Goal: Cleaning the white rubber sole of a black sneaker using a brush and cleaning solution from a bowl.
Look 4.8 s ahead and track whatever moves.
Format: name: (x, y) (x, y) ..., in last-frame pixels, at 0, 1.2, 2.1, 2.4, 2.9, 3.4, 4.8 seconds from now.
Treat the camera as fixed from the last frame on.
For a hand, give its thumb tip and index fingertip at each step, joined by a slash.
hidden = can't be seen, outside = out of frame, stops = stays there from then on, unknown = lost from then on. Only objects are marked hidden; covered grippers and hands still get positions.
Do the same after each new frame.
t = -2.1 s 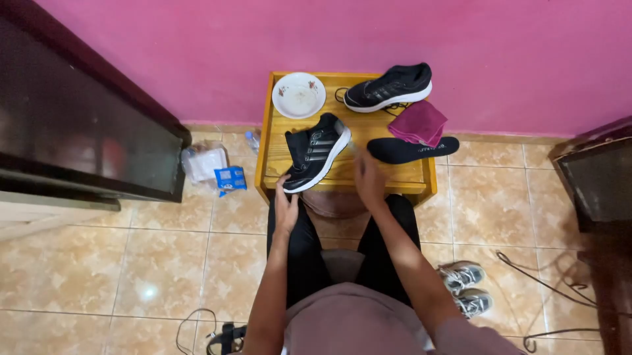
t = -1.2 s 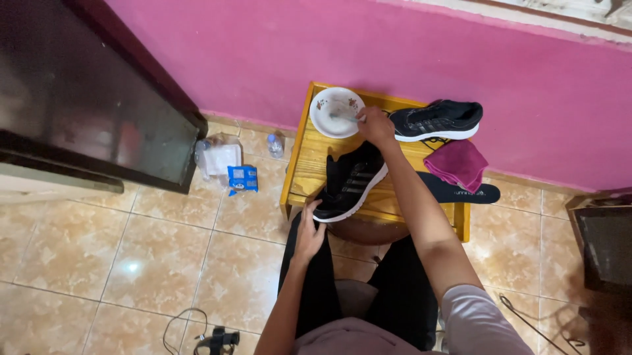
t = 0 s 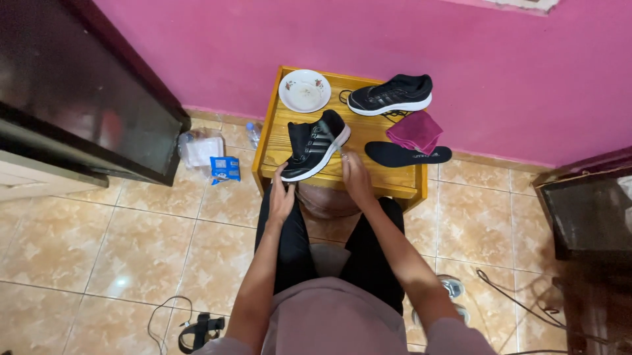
toothbrush: (342, 152) (344, 165) (312, 194) (322, 192) (327, 188) (317, 203) (331, 149)
right hand: (343, 156)/(342, 154) (355, 182)/(351, 178) (320, 201)/(316, 198) (330, 201)/(327, 196) (339, 201)/(336, 198) (329, 212)/(322, 206) (334, 164)/(332, 164)

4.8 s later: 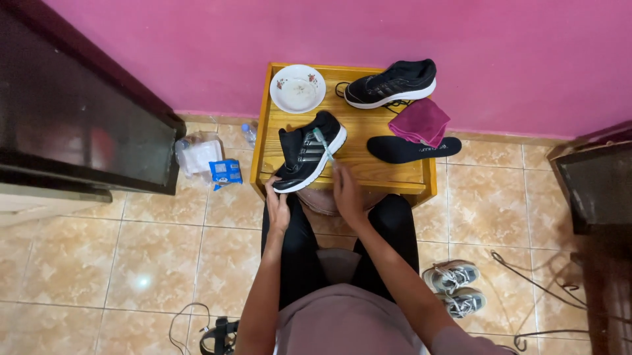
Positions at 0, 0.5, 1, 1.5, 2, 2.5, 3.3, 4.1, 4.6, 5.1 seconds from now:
toothbrush: (329, 154) (328, 188) (321, 185) (335, 160) (352, 142) (357, 135) (350, 150) (317, 163) (330, 159) (348, 160)
left hand: (284, 191)/(280, 175) (284, 191)/(279, 174) (282, 188)/(277, 173) (283, 190)/(279, 177) (290, 195)/(287, 186) (291, 195)/(289, 189) (288, 191)/(285, 183) (283, 190)/(277, 177) (286, 187)/(281, 173) (289, 186)/(286, 165)
right hand: (333, 170)/(331, 170) (326, 199)/(326, 196) (324, 199)/(325, 194) (339, 174)/(340, 175) (357, 156)/(358, 150) (362, 143)/(360, 139) (354, 166)/(351, 162) (321, 175)/(321, 168) (337, 171)/(337, 161) (357, 181)/(362, 163)

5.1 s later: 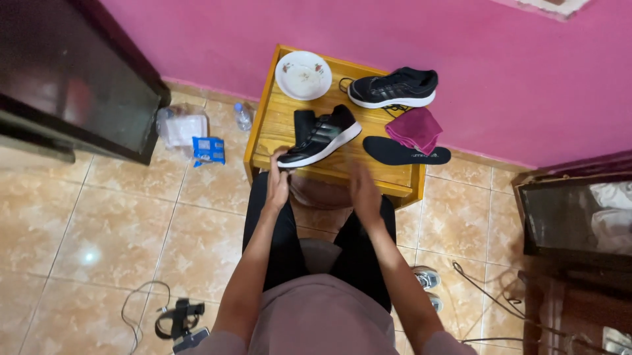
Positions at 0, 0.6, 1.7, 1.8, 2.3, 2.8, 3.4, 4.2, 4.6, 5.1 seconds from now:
black sneaker with white sole: (320, 137) (323, 143) (328, 157) (328, 157) (326, 152) (324, 149) (325, 148) (324, 145) (326, 147) (325, 153)
toothbrush: (347, 153) (337, 170) (318, 184) (313, 188) (305, 191) (308, 195) (304, 191) (298, 189) (308, 193) (340, 182)
left hand: (286, 170)/(286, 148) (288, 175)/(291, 157) (292, 176)/(293, 161) (292, 175)/(293, 160) (294, 178)/(292, 162) (293, 177)/(289, 162) (293, 175)/(288, 165) (295, 177)/(286, 159) (290, 176)/(291, 164) (282, 175)/(291, 168)
right hand: (353, 175)/(359, 158) (344, 186)/(344, 179) (328, 196)/(326, 189) (322, 199)/(320, 193) (316, 205)/(311, 193) (320, 211)/(316, 200) (310, 210)/(307, 201) (304, 206)/(304, 193) (315, 210)/(314, 200) (343, 199)/(341, 192)

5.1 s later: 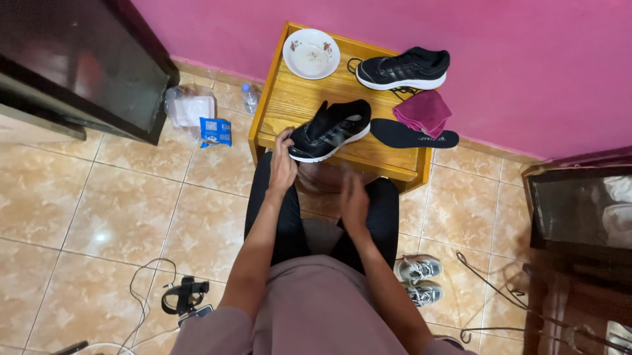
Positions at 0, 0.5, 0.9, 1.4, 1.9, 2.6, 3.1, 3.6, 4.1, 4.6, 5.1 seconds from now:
toothbrush: (344, 161) (351, 146) (337, 152) (351, 138) (363, 138) (373, 117) (374, 129) (351, 138) (348, 134) (324, 160) (316, 162)
right hand: (346, 178)/(344, 171) (356, 165)/(354, 157) (339, 169)/(339, 166) (352, 153)/(352, 143) (362, 148)/(359, 143) (380, 123)/(377, 120) (379, 140)/(373, 134) (353, 149)/(354, 142) (356, 152)/(354, 141) (336, 173)/(332, 166) (327, 174)/(324, 168)

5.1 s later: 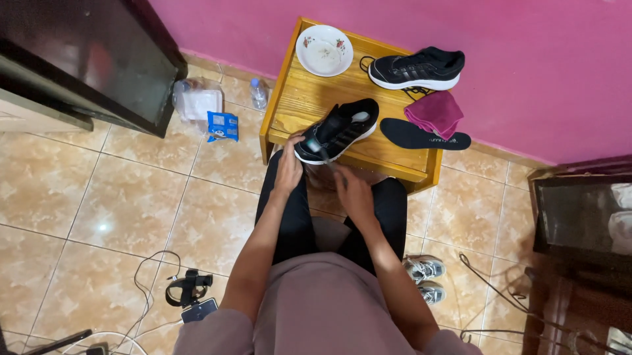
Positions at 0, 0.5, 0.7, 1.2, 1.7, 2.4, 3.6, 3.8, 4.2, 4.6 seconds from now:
black sneaker with white sole: (337, 131) (337, 131) (338, 126) (339, 127) (337, 130) (340, 130) (333, 115) (332, 118) stops
toothbrush: (327, 161) (322, 172) (312, 169) (328, 177) (336, 172) (336, 167) (347, 124) (359, 82) (343, 59) (346, 58)
left hand: (292, 157)/(305, 136) (298, 155)/(308, 140) (298, 157)/(304, 139) (300, 159)/(307, 143) (295, 157)/(303, 139) (295, 154)/(307, 139) (295, 149)/(301, 129) (294, 153)/(302, 132) (305, 152)/(306, 133) (306, 152)/(306, 133)
right hand: (338, 173)/(334, 167) (329, 186)/(327, 173) (320, 185)/(317, 169) (336, 197)/(337, 184) (341, 187)/(340, 175) (348, 185)/(342, 172) (357, 141)/(356, 136) (366, 102)/(368, 95) (351, 65)/(351, 63) (355, 61)/(355, 61)

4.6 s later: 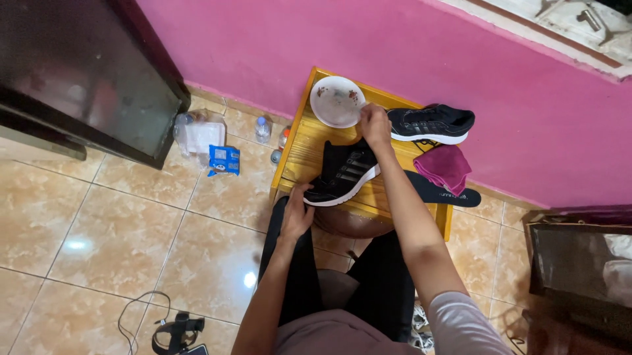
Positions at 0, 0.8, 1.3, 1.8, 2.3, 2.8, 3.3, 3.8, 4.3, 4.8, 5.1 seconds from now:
toothbrush: (354, 108) (366, 184) (358, 182) (333, 210) (327, 219) (341, 220) (366, 195) (378, 190) (372, 178) (372, 175) (382, 160)
right hand: (363, 112)/(362, 111) (370, 198)/(371, 191) (359, 200)/(361, 194) (344, 226)/(341, 222) (338, 235)/(337, 227) (347, 236)/(344, 237) (372, 216)/(370, 209) (381, 207)/(380, 205) (370, 192)/(371, 191) (369, 187)/(366, 185) (388, 170)/(387, 170)

